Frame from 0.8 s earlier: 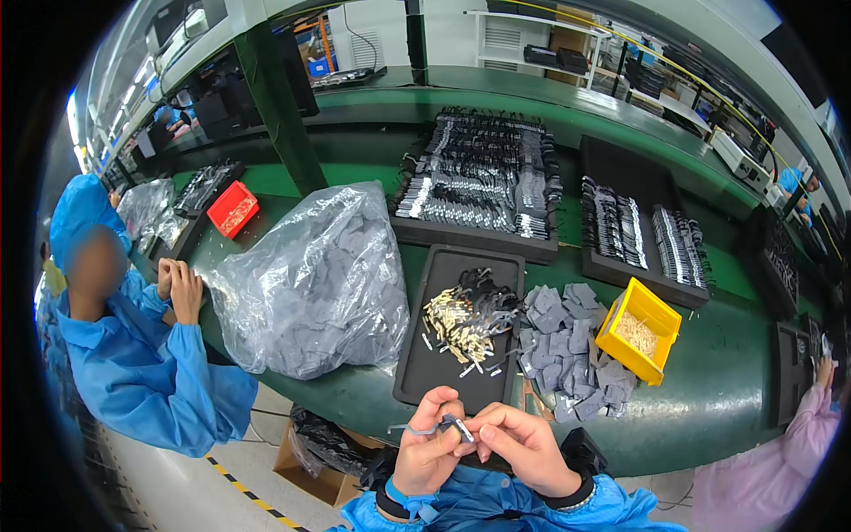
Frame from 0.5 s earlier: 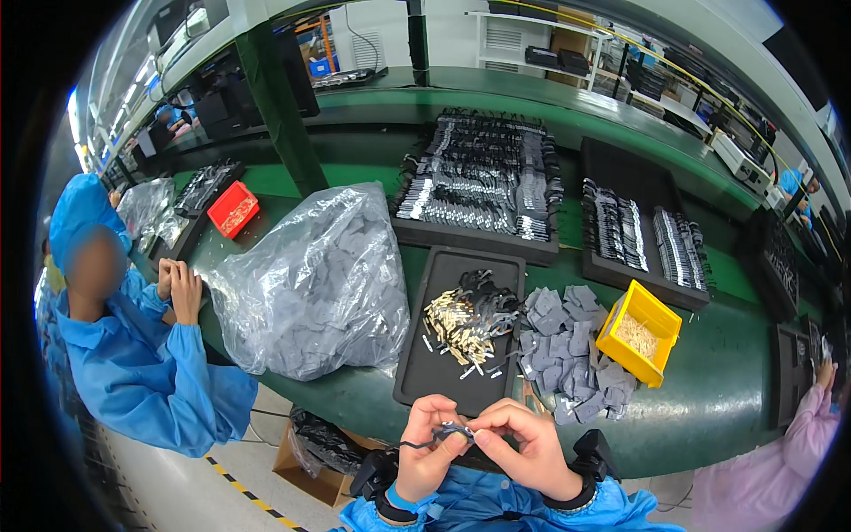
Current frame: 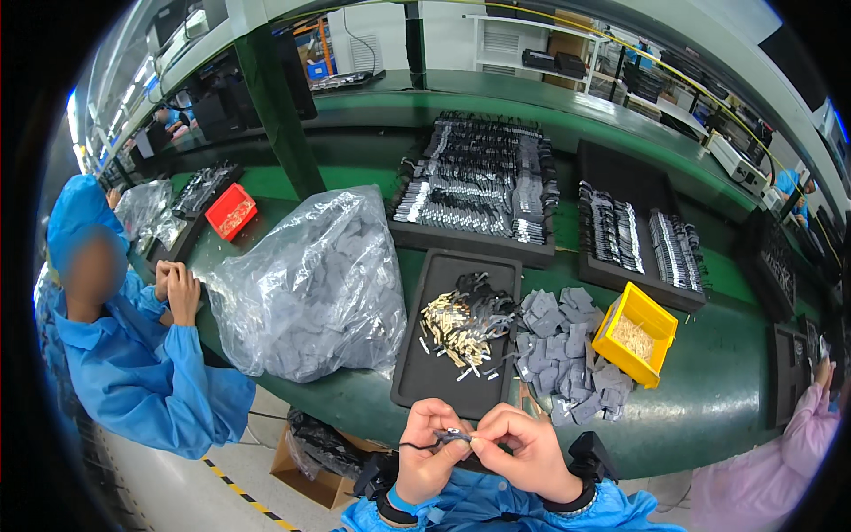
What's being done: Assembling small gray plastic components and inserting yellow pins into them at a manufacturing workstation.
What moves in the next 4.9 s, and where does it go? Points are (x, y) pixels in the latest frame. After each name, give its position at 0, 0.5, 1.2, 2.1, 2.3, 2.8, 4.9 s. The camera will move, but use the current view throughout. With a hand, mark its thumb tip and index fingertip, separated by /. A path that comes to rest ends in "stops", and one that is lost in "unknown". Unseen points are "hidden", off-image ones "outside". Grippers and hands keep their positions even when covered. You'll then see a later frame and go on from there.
gray-wrapped component with black cable: (451, 435) (453, 427) (465, 426) (645, 201) (631, 201) hidden hidden
left hand: (466, 444)/(446, 410) (470, 436)/(453, 402) (462, 420)/(466, 426) (482, 438)/(481, 429) (486, 441)/(486, 435) (490, 443)/(491, 438) (448, 379)/(445, 370)
right hand: (474, 449)/(476, 443) (478, 433)/(476, 424) (483, 431)/(484, 423) (654, 207)/(655, 201) (639, 202)/(640, 197) (635, 207)/(628, 202) (685, 223)/(690, 225)

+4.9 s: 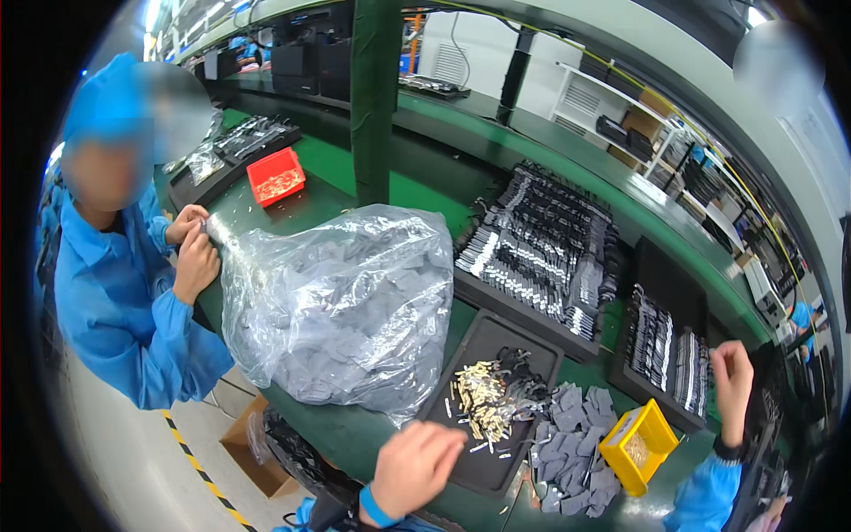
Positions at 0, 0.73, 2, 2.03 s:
left hand: (459, 448)/(459, 439) (457, 423)/(456, 418) (486, 469)/(487, 468) (489, 470)/(491, 469)
right hand: (716, 357)/(720, 361) (494, 531)/(494, 524) (512, 466)/(512, 467) (517, 466)/(516, 468)

